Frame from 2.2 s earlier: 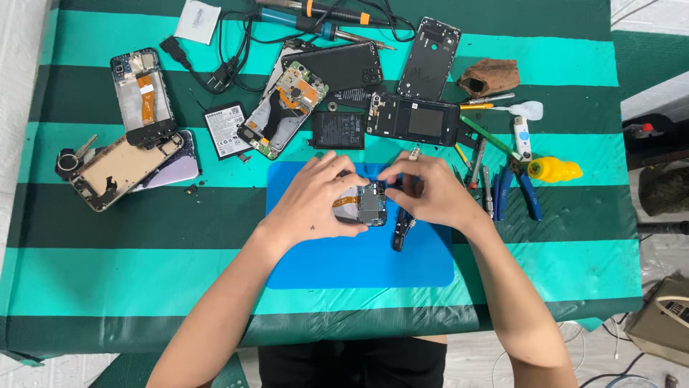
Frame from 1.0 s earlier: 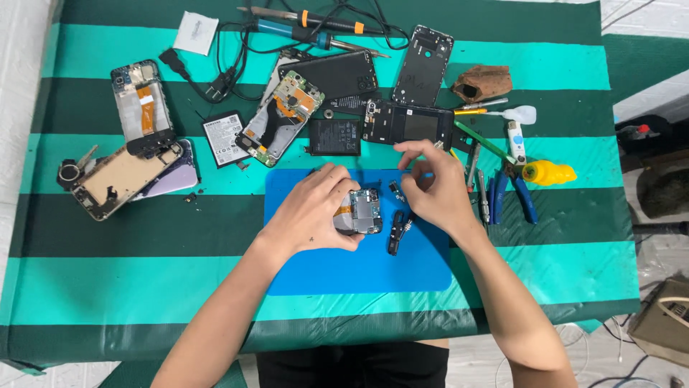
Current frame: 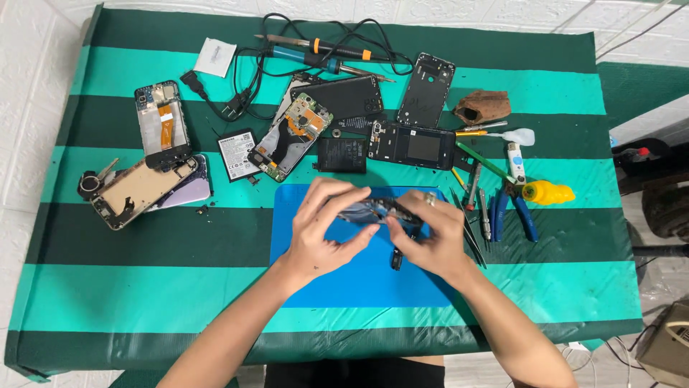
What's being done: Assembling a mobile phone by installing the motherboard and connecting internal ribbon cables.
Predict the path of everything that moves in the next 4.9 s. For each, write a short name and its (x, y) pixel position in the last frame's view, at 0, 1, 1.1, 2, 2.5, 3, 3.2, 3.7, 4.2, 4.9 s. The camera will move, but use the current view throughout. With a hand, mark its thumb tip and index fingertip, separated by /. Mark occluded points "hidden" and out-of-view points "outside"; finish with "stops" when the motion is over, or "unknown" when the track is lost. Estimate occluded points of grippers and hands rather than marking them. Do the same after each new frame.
left hand: (374, 222)/(369, 191) (366, 213)/(376, 211) (365, 214)/(376, 212) (365, 218)/(376, 216) (366, 216)/(375, 214) (358, 212)/(377, 213) (359, 214)/(378, 215) (358, 216)/(381, 219) (361, 218)/(380, 216) (362, 217)/(374, 214)
right hand: (384, 214)/(387, 212) (386, 225)/(386, 221) (385, 227)/(385, 222) (390, 221)/(394, 227) (391, 220)/(391, 228) (391, 222)/(395, 230) (392, 223)/(395, 233) (392, 223)/(397, 232) (391, 220)/(395, 229) (384, 219)/(393, 211)

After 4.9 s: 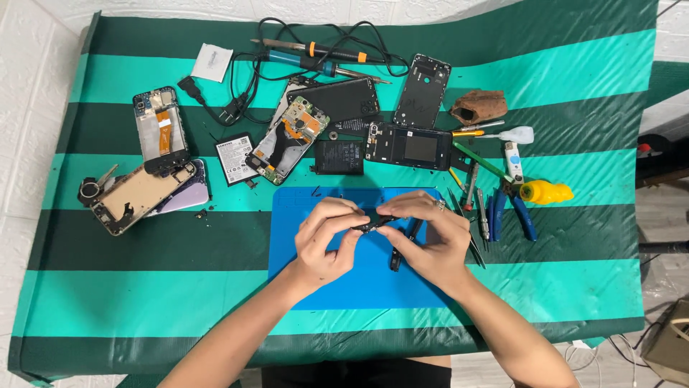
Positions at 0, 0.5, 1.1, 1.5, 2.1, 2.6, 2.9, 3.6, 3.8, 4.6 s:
opened phone chassis with black screen and orange ribbon cable: (371, 221) (372, 231) (348, 194) (340, 192) (346, 193) (342, 184) (350, 204) (367, 225) (366, 224) (353, 236)
left hand: (358, 220)/(369, 217) (357, 225)/(369, 225) (356, 241)/(374, 247) (363, 247)/(369, 259) (363, 237)/(367, 255) (361, 230)/(366, 245) (362, 234)/(372, 235) (365, 218)/(368, 204) (365, 214)/(370, 201) (369, 227)/(370, 221)
right hand: (379, 222)/(388, 213) (376, 231)/(374, 227) (382, 235)/(382, 232) (383, 240)/(389, 240) (391, 238)/(394, 248) (384, 234)/(387, 233) (387, 229)/(388, 227) (388, 215)/(389, 220) (386, 212)/(386, 217) (376, 229)/(383, 235)

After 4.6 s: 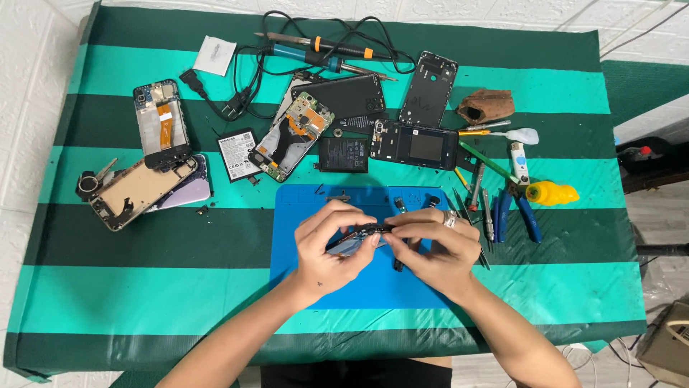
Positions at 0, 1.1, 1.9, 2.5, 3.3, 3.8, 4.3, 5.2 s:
opened phone chassis with black screen and orange ribbon cable: (358, 236) (358, 240) (359, 244) (356, 243) (368, 242) (367, 247) (370, 245) (377, 216)
small phone motherboard with metal shields: hidden hidden hidden hidden (381, 230) (377, 231) (380, 226) (381, 194)
left hand: (376, 227)/(377, 221) (374, 232)/(376, 230) (368, 236)/(373, 234) (367, 235)/(373, 234) (368, 221)/(371, 212) (365, 218)/(368, 210) (362, 214)/(369, 205) (360, 200)/(363, 178)
right hand: (383, 230)/(389, 235) (381, 236)/(384, 235) (380, 237)/(381, 238) (380, 238)/(381, 238) (386, 225)/(391, 216) (381, 221)/(379, 220) (385, 216)/(379, 210) (396, 202)/(391, 186)

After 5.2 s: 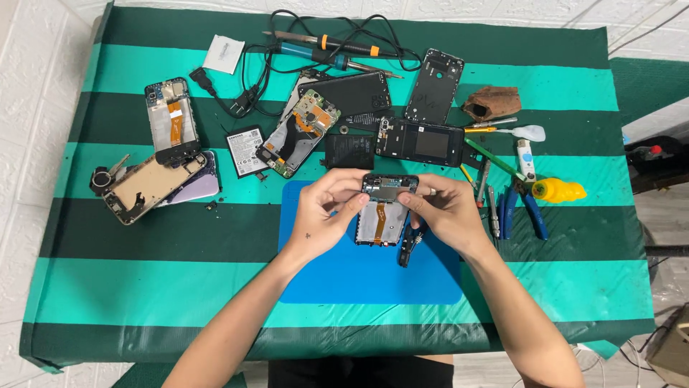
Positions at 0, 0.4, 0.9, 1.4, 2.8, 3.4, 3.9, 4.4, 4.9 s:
small phone motherboard with metal shields: (388, 190) (385, 198) (381, 212) hidden (380, 215) (380, 211) (385, 206) (382, 213) (383, 207)
left hand: (366, 195)/(370, 173) (374, 204)/(375, 176) (368, 204)/(379, 200) (369, 212)/(380, 208) (362, 207)/(375, 198) (357, 202)/(376, 193) (363, 201)/(380, 188) (359, 202)/(378, 194) (359, 200)/(379, 184)
right hand: (402, 197)/(397, 182) (399, 207)/(396, 192) (392, 220)/(385, 201) (389, 224)/(383, 210) (392, 215)/(389, 202) (393, 215)/(392, 206) (402, 210)/(400, 199) (394, 215)/(394, 208) (400, 210)/(399, 201)

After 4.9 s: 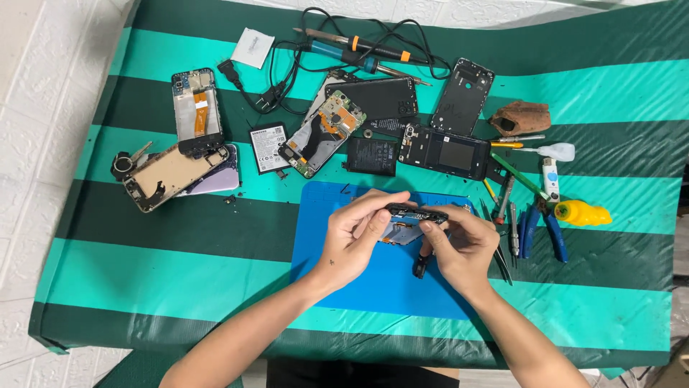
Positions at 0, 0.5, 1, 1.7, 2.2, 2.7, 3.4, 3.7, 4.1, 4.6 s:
opened phone chassis with black screen and orange ribbon cable: (404, 225) (402, 227) (404, 229) (406, 232) (407, 230) (407, 231) (401, 239) (400, 245) (398, 241) (409, 216)
left hand: (387, 209)/(410, 195) (389, 214)/(406, 203) (393, 221)/(407, 212) (394, 220)/(405, 197) (394, 224)/(404, 212) (395, 227)/(404, 209) (389, 211)/(397, 196) (389, 209)/(397, 195) (388, 207)/(392, 196) (401, 231)/(411, 221)
right hand: (423, 221)/(424, 213) (417, 227)/(420, 219) (416, 227)/(416, 222) (424, 225)/(425, 220) (424, 226)/(424, 216) (423, 227)/(423, 218) (428, 221)/(426, 216) (426, 219)/(424, 216) (420, 222)/(418, 217) (424, 234)/(429, 227)

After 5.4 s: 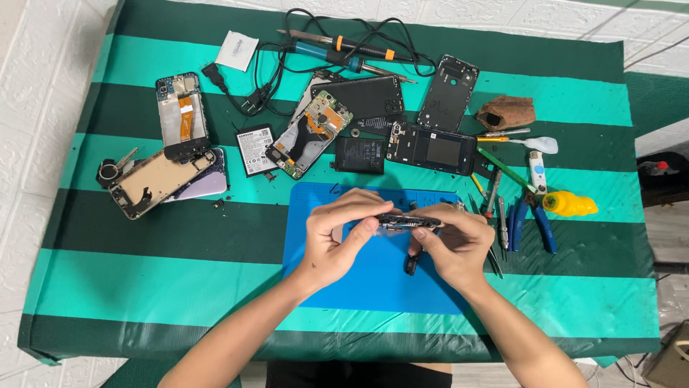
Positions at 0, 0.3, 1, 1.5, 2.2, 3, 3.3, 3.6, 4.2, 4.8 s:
opened phone chassis with black screen and orange ribbon cable: (399, 224) (395, 227) (389, 223) (385, 227) (368, 232) stops
small phone motherboard with metal shields: hidden (404, 202) (398, 193) (397, 195) (403, 204) (390, 190) (389, 201) (389, 201) (397, 206) (397, 210)
left hand: (377, 216)/(392, 205) (377, 202)/(402, 202) (375, 194)/(399, 231) (370, 180)/(405, 229) (371, 204)/(361, 200) (387, 209)/(380, 195) (392, 216)/(383, 210) (389, 213)/(382, 211) (392, 215)/(385, 217) (392, 219)/(383, 222)
right hand: (414, 226)/(415, 218) (424, 207)/(422, 205) (404, 206)/(417, 180) (415, 198)/(416, 184) (415, 220)/(416, 218) (417, 202)/(417, 194) (401, 206)/(409, 196) (402, 204)/(408, 202) (403, 205)/(412, 208) (401, 209)/(410, 213)

